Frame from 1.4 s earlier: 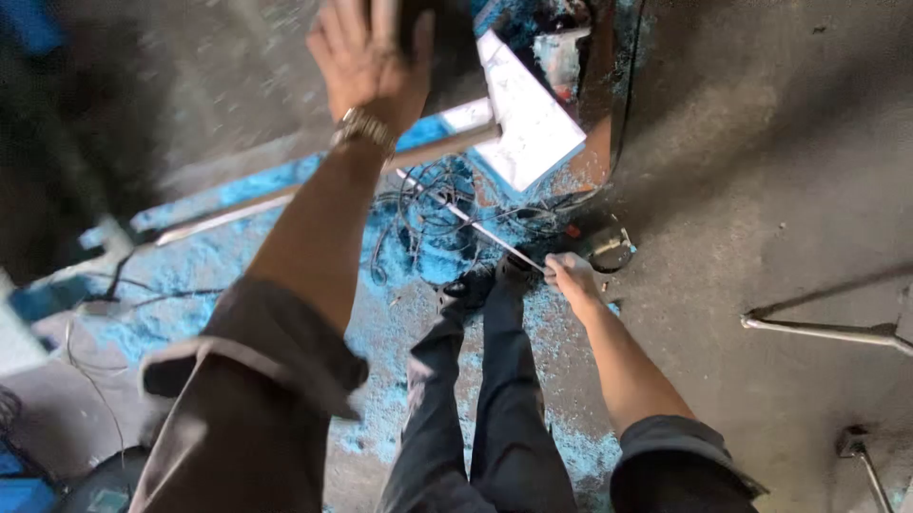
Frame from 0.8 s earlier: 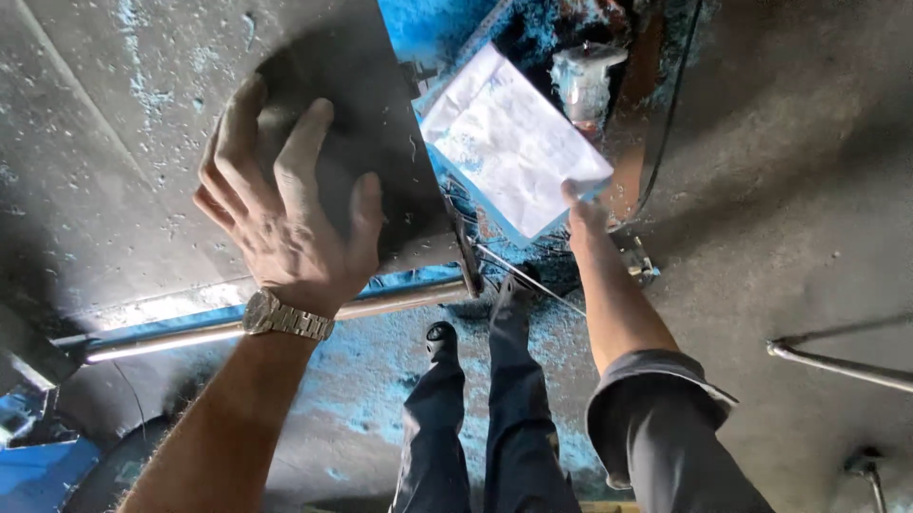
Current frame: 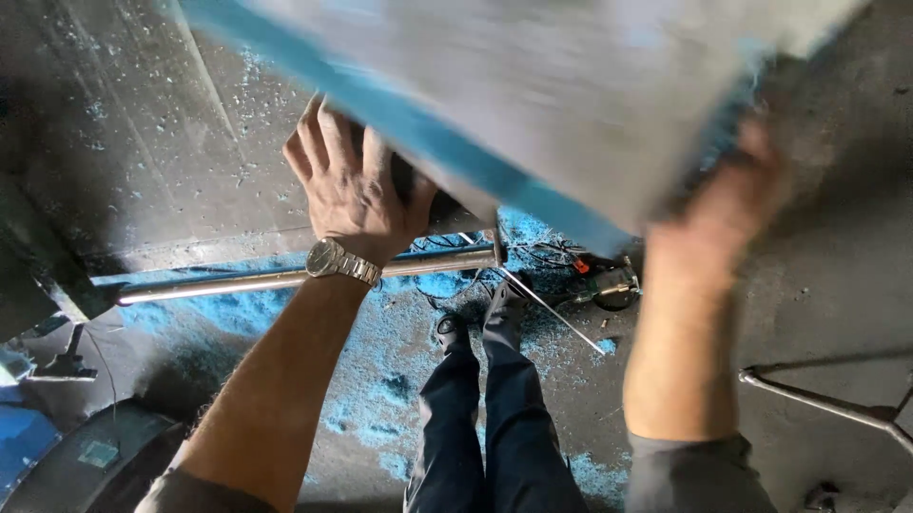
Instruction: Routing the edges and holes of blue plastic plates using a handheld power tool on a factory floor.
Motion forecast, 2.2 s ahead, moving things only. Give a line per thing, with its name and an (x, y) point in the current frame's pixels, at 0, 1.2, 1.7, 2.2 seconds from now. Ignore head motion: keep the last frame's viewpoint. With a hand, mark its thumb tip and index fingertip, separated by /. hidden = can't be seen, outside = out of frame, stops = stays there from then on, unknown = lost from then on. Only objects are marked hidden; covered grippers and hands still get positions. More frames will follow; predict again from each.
blue clipboard with papers: (528, 93) (240, 37) stops
red and silver handheld router: hidden (560, 215) (455, 494) outside
left hand: (427, 156)/(386, 94) (424, 183)/(385, 153) outside/(496, 468) outside
right hand: (756, 117)/(735, 73) (528, 263)/(551, 245) unknown

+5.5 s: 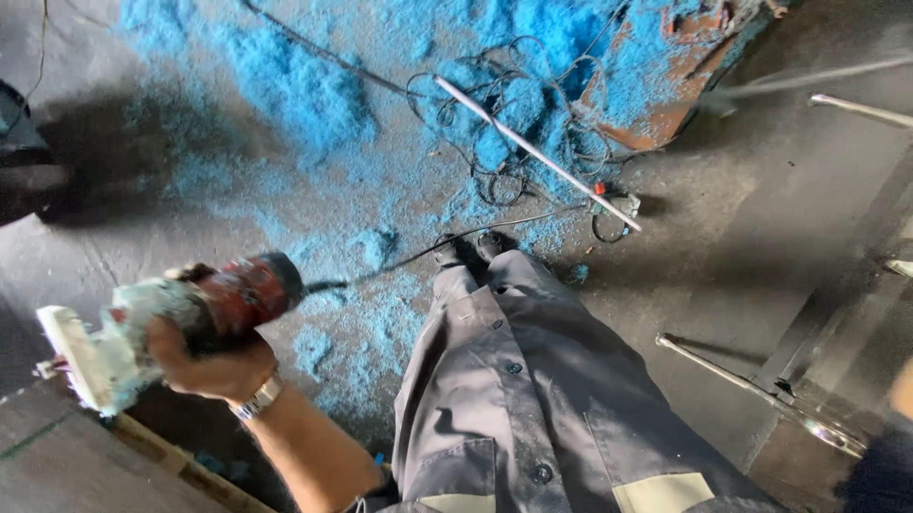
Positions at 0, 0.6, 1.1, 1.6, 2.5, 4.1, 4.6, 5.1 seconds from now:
red and silver handheld router: (178, 325) (307, 211) (171, 91) outside outside hidden hidden (153, 241)
grey metal drum fan: (26, 154) (26, 154) (26, 154) (26, 154) (26, 154) outside stops
black power cord with plug: (456, 237) (387, 175) (199, 81) outside hidden hidden hidden hidden
left hand: (162, 328)/(153, 289) (297, 209)/(275, 175) (135, 58)/(150, 62) outside outside outside outside outside
right hand: (861, 124)/(827, 140) (380, 272)/(382, 199) (267, 125)/(247, 64) outside outside unknown

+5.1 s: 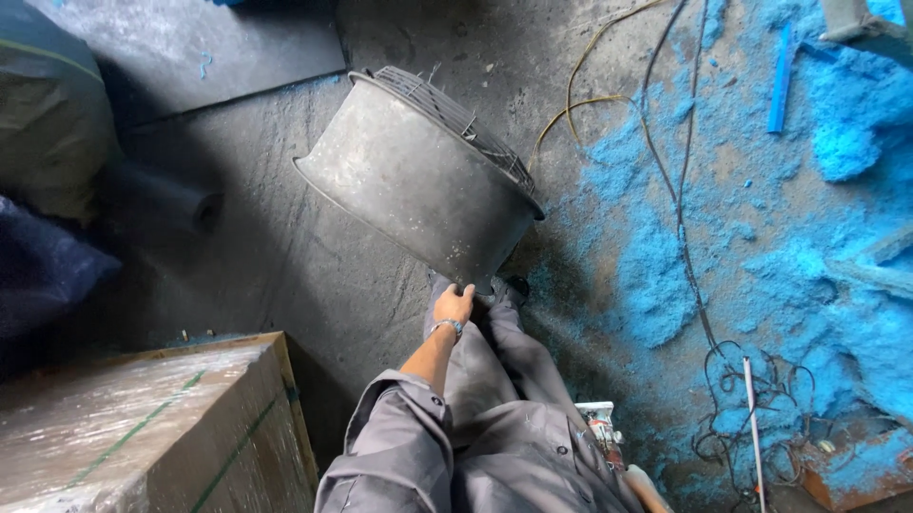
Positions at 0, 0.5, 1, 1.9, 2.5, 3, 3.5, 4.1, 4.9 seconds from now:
red and silver handheld router: (603, 435) (596, 417) (633, 384) (692, 286) (726, 10) outside outside outside outside
left hand: (470, 286)/(460, 292) (459, 303)/(450, 310) (477, 303)/(465, 307) (612, 190)/(595, 196) outside outside outside outside outside
right hand: (605, 490)/(618, 493) (600, 448)/(615, 456) (633, 409)/(635, 429) (713, 302)/(712, 308) (722, 30)/(718, 52) outside outside outside outside

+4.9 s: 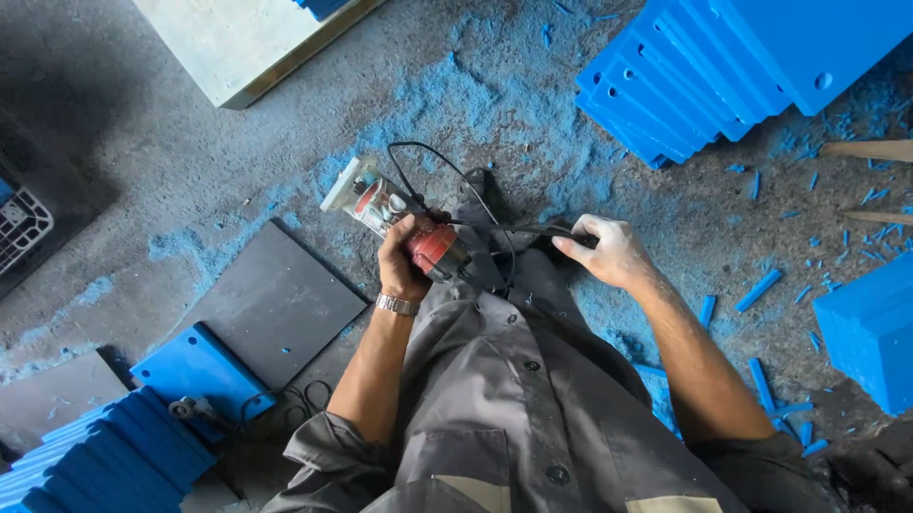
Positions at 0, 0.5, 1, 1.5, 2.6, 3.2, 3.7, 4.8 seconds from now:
red and silver handheld router: (402, 224) (411, 180) (466, 203) (484, 193) (470, 182) (462, 174) (514, 130) (570, 133)
black power cord with plug: (478, 197) (485, 153) (510, 166) (455, 141) (498, 185) (518, 210) (473, 190) (506, 213)
left hand: (410, 221)/(428, 212) (414, 161)/(425, 159) (475, 184)/(466, 184) (475, 184)/(460, 190) (479, 194)/(478, 191) (469, 195)/(465, 185) (524, 189)/(499, 162) (503, 221)/(498, 221)
right hand: (556, 245)/(573, 240) (582, 186)/(597, 186) (541, 179)/(553, 187) (475, 177)/(475, 178) (505, 181)/(507, 184) (530, 183)/(531, 179) (514, 159)/(505, 158) (567, 158)/(581, 140)

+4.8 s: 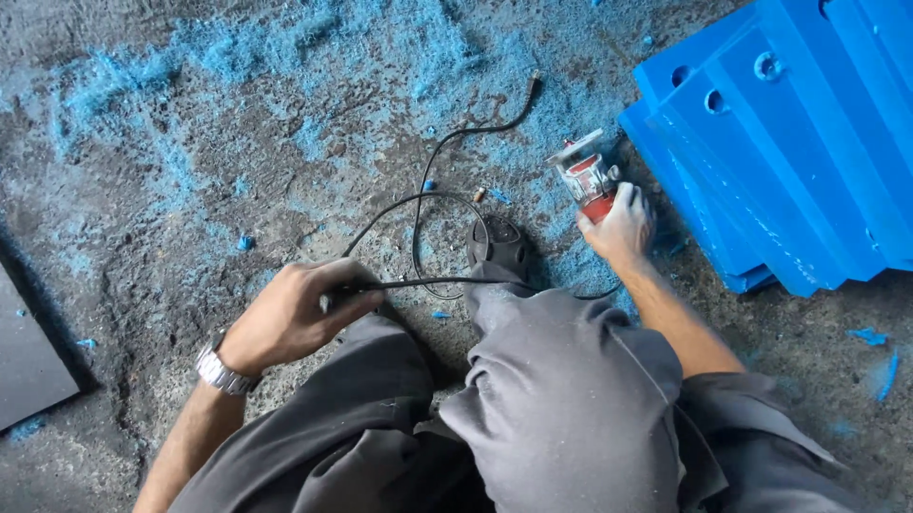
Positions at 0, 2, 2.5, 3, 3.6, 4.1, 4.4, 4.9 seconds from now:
red and silver handheld router: (591, 182) (586, 206) stops
black power cord with plug: (407, 282) hidden outside outside outside outside outside outside
right hand: (581, 216)/(619, 190) (780, 432)/(768, 417) unknown

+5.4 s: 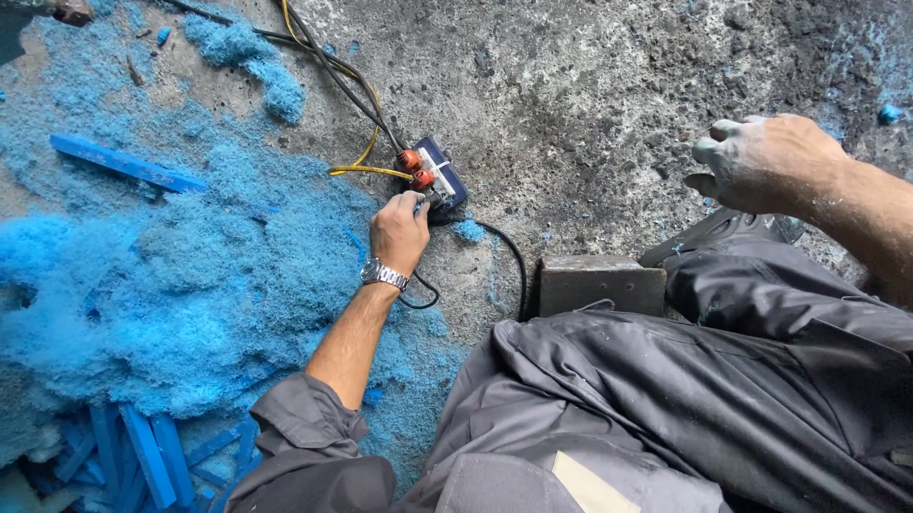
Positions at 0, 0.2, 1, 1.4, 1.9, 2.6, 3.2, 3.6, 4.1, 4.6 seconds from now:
black power cord with plug: (425, 285) (420, 288) (421, 262) (503, 343) (644, 482) (644, 482) (644, 482) (644, 482) hidden hidden
left hand: (426, 205)/(418, 202) (428, 208)/(419, 204) (506, 190)/(498, 167) outside outside outside outside outside outside outside/(847, 31)
right hand: (688, 187)/(712, 160) (687, 187)/(710, 160) outside outside outside outside outside outside outside/(879, 415) outside/(861, 353)

